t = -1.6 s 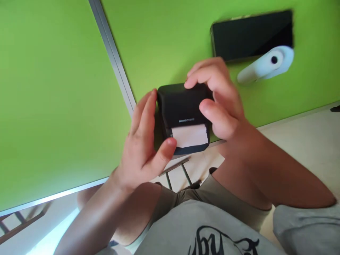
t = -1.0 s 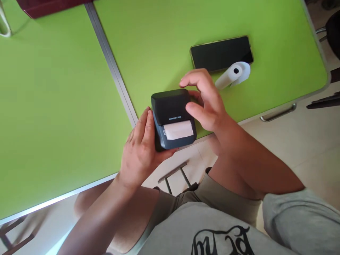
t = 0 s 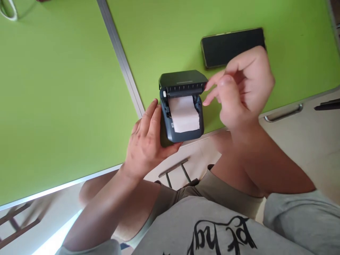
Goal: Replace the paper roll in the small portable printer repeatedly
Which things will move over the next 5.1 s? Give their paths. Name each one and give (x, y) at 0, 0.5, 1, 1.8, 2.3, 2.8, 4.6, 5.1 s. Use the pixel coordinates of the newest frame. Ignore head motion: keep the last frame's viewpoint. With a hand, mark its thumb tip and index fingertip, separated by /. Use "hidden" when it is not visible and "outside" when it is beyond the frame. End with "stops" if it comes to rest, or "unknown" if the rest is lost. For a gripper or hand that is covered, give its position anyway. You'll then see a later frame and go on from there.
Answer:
black portable printer: (182, 112) (180, 112) (181, 106) (181, 105) (180, 105) (181, 105) (181, 103) (182, 113)
thin paper roll with wide black core: (183, 110) (183, 110) (182, 108) (225, 89) (210, 83) (209, 79) stops
thick paper roll with narrow core: (246, 66) (246, 66) (246, 66) (246, 66) (246, 66) (245, 68) (184, 109) hidden
left hand: (181, 142)/(163, 102) (182, 142)/(163, 103) (183, 141)/(164, 104) (181, 140)/(161, 105) (181, 140)/(162, 105) (181, 140)/(161, 105) (175, 138)/(179, 121) (176, 138)/(179, 124)
right hand: (217, 73)/(220, 84) (195, 81)/(199, 91) (185, 100)/(178, 97) (203, 93)/(217, 93) (200, 91)/(203, 71) (239, 75)/(247, 43) (208, 91)/(204, 84) (212, 87)/(213, 54)

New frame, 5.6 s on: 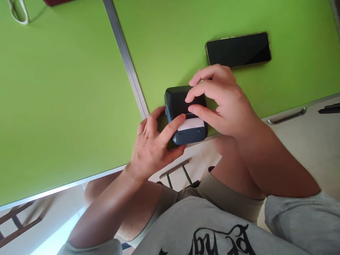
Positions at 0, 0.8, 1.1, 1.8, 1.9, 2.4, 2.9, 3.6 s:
black portable printer: (186, 115) (186, 116) (185, 115) (185, 115) (186, 116) (185, 115) (186, 116) (186, 108)
left hand: (180, 139)/(183, 115) (180, 141)/(177, 114) (183, 142)/(167, 109) (191, 148)/(169, 107) (190, 146)/(169, 106) (191, 144)/(170, 107) (193, 144)/(168, 107) (193, 145)/(167, 107)
right hand: (191, 104)/(186, 103) (190, 106)/(183, 94) (221, 93)/(220, 84) (202, 110)/(195, 104) (208, 117)/(196, 105) (191, 107)/(189, 103) (186, 115)/(189, 108) (190, 76)/(186, 82)

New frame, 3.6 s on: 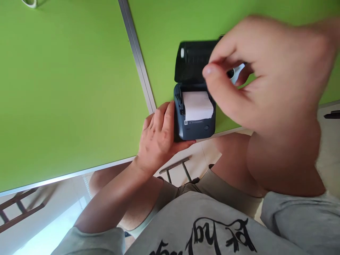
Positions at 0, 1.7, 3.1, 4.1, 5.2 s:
black portable printer: (194, 103) (194, 101) (194, 104) (194, 102) (196, 110)
thin paper roll with wide black core: (233, 74) (233, 74) (198, 95) (197, 110) hidden
thick paper roll with narrow core: (197, 103) hidden (269, 65) stops
left hand: (199, 141)/(175, 102) (201, 143)/(173, 101) (200, 143)/(174, 102) (194, 140)/(193, 119) (201, 143)/(177, 99)

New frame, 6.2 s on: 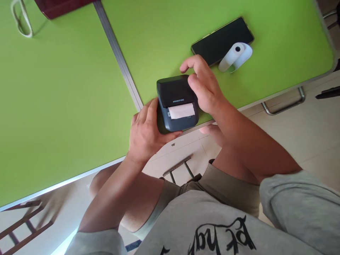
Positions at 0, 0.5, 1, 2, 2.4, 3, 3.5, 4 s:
black portable printer: (177, 104) (177, 101) (177, 96) stops
thin paper roll with wide black core: hidden (179, 98) (179, 99) (226, 53) (207, 72) (199, 67) (200, 65) (200, 65)
thick paper roll with narrow core: (235, 55) (235, 55) (235, 55) (235, 55) (235, 55) (235, 55) (236, 54) (233, 48)
right hand: (186, 73)/(181, 76) (179, 72)/(196, 65) (176, 85)/(179, 88) (237, 27)/(196, 38) (190, 81)/(199, 77) (192, 82)/(191, 57) (224, 69)/(238, 37) (222, 67)/(238, 45)

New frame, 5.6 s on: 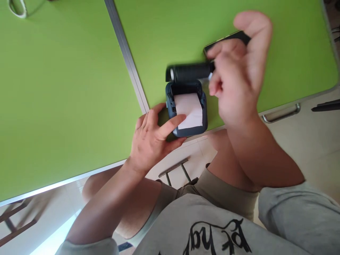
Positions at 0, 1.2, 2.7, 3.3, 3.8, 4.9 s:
left hand: (182, 135)/(182, 115) (182, 137)/(178, 105) (186, 135)/(168, 101) (190, 137)/(168, 96) (186, 141)/(167, 100) (186, 139)/(166, 102)
right hand: (215, 61)/(227, 25) (197, 95)/(216, 104) (192, 82)/(216, 100) (191, 88)/(212, 102) (190, 91)/(209, 104) (188, 93)/(209, 95)

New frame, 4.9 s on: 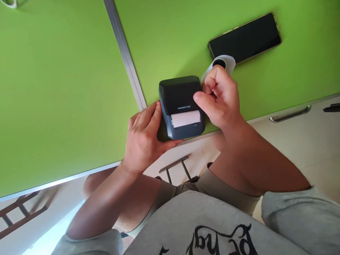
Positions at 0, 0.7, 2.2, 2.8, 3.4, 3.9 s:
black portable printer: (182, 108) (182, 101) stops
thin paper roll with wide black core: (219, 65) (219, 65) (219, 65) (219, 65) (217, 71) (216, 73)
thick paper roll with narrow core: hidden (183, 102) (277, 59) (251, 71) stops
right hand: (187, 94)/(211, 95) (189, 80)/(194, 85) (247, 67)/(256, 61) (230, 89)/(239, 55) (208, 88)/(207, 60) (207, 86)/(202, 63)

